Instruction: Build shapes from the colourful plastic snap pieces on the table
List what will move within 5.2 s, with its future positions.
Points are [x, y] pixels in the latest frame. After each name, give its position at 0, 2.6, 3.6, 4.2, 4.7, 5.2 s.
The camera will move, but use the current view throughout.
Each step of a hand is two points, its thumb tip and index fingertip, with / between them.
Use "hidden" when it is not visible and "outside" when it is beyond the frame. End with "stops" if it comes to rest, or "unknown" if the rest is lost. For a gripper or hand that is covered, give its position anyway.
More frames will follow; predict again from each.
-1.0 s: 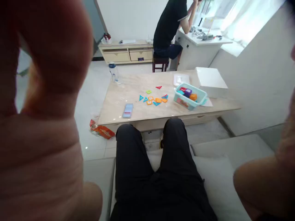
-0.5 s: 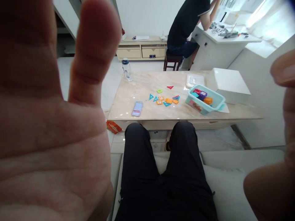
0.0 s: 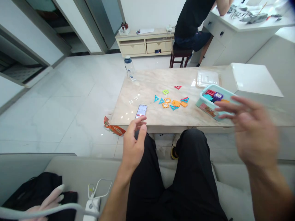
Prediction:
pink smartphone: [142, 112] [142, 112] [141, 111] [141, 111] [129, 96] [126, 89]
left hand: [143, 128]/[146, 118] [127, 174]/[130, 175] [144, 113]/[134, 108] [140, 118]/[136, 111] [129, 98]/[129, 97] [126, 93]/[122, 91]
right hand: [222, 121]/[218, 106] [200, 153]/[197, 143] [222, 155]/[220, 149] [202, 160]/[199, 153] unknown

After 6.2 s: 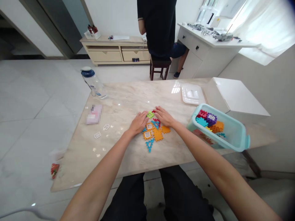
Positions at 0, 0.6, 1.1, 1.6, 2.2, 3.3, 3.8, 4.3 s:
green square snap piece: [150, 115] [148, 122] [145, 129] stops
red triangle snap piece: [154, 112] [154, 124] stops
blue triangle snap piece: [144, 130] hidden hidden hidden hidden [144, 139] stops
blue triangle snap piece: [155, 124] [157, 127] [158, 131] stops
solid orange square snap piece: [158, 134] [159, 139] [154, 140] [153, 141] [151, 144] [143, 151] [146, 149] [145, 152]
solid orange square snap piece: [165, 129] [165, 129] [165, 129] [163, 132] [158, 138] [159, 134] [166, 140] [169, 132]
orange square snap piece with white centre: [149, 126] [150, 131] [151, 136] stops
orange square snap piece with white centre: [147, 135] [152, 149] hidden hidden hidden [153, 151] stops
left hand: [148, 118]/[149, 113] [152, 138]/[148, 136] [151, 149]/[147, 144] unknown
right hand: [155, 113]/[154, 110] [165, 139]/[161, 133] [159, 146]/[154, 136] [159, 138]/[160, 140] [163, 142]/[163, 141] [159, 137]/[159, 128] [166, 146]/[166, 138] [159, 154]/[155, 144]

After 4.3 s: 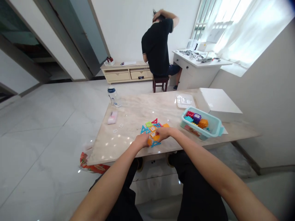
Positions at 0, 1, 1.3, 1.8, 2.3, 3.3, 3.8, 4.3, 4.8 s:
solid orange square snap piece: [166, 126] [166, 126] [166, 126] [166, 127] [167, 129] [148, 125] [153, 127] [153, 139] [148, 142]
left hand: [149, 147]/[150, 138] [142, 139]/[139, 135] [142, 140]/[139, 135] [143, 141]/[141, 132] [150, 140]/[147, 135] [153, 128]/[152, 132] [154, 129]/[153, 134] [145, 126]/[142, 129] [143, 128]/[141, 130]
right hand: [160, 143]/[157, 137] [153, 146]/[151, 140] [152, 146]/[150, 141] [166, 128]/[163, 124] [170, 130]/[166, 128] [151, 133]/[147, 131] [153, 132]/[151, 125] [155, 142]/[154, 138] [150, 146]/[150, 141]

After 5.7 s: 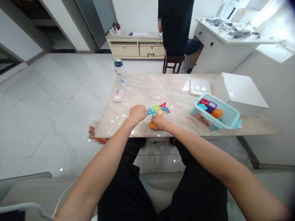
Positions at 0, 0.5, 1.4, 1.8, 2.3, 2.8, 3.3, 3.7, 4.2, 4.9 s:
solid orange square snap piece: [153, 126] [156, 111] [168, 104] [162, 103] [160, 102] [162, 103] [162, 104] [158, 105] [156, 106] [157, 114]
solid orange square snap piece: [153, 125] [155, 110] hidden hidden hidden hidden hidden hidden hidden hidden
left hand: [147, 110]/[144, 112] [153, 103]/[151, 106] [170, 100]/[169, 106] [167, 101]/[165, 107] [164, 101]/[164, 106] [166, 99]/[164, 105] [167, 104]/[163, 105] [158, 107]/[156, 113] [154, 108]/[153, 113] [153, 103]/[149, 103]
right hand: [153, 128]/[154, 123] [155, 117]/[156, 112] [162, 110]/[162, 100] [157, 110]/[157, 100] [155, 109]/[155, 100] [156, 111]/[157, 97] [159, 110]/[159, 103] [157, 110]/[157, 102] [154, 111]/[154, 103] [155, 118]/[157, 112]

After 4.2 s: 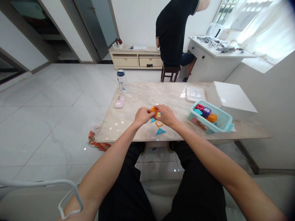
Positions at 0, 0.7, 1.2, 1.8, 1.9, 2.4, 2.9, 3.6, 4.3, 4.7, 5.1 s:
solid orange square snap piece: [155, 112] [157, 118] [152, 132] [151, 131] stops
left hand: [154, 113]/[153, 118] [153, 108]/[149, 109] [145, 109]/[146, 110] [144, 112]/[145, 112] [145, 112]/[146, 112] [146, 112]/[146, 112] [147, 113]/[147, 113] [148, 113]/[148, 113] [149, 115]/[148, 116] [154, 115]/[153, 116] [153, 117]/[153, 118]
right hand: [154, 116]/[153, 108] [155, 123]/[157, 117] [153, 135]/[152, 129] [152, 134]/[152, 128] [152, 134]/[152, 128] [151, 133]/[151, 127] [150, 135]/[150, 126] [159, 125]/[161, 120] [159, 127]/[158, 121] [159, 126]/[162, 120] [160, 125]/[161, 120]

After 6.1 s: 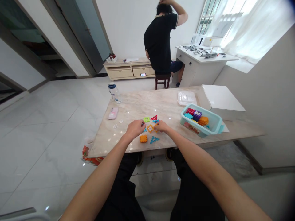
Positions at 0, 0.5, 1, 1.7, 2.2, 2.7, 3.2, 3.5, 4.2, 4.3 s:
orange square snap piece with white centre: [155, 126] [152, 121] [147, 123] [146, 118] [149, 123] [148, 125] [147, 125] [146, 121] stops
orange square snap piece with white centre: [150, 129] [151, 122] [147, 124] [142, 118] [147, 123] hidden hidden hidden hidden hidden
left hand: [145, 125]/[144, 126] [145, 126]/[145, 122] [145, 129]/[144, 129] [142, 120]/[143, 117] [146, 122]/[145, 122] [149, 125]/[149, 124] [147, 125]/[147, 124] [145, 116]/[148, 120] [147, 116]/[149, 120] [145, 116]/[146, 122]
right hand: [155, 129]/[157, 130] [155, 123]/[155, 125] [149, 124]/[150, 125] [150, 117]/[151, 114] [151, 120]/[147, 120] [148, 122]/[147, 119] [148, 130]/[143, 123] [146, 125]/[145, 118] [147, 124]/[146, 116] [148, 125]/[148, 119]

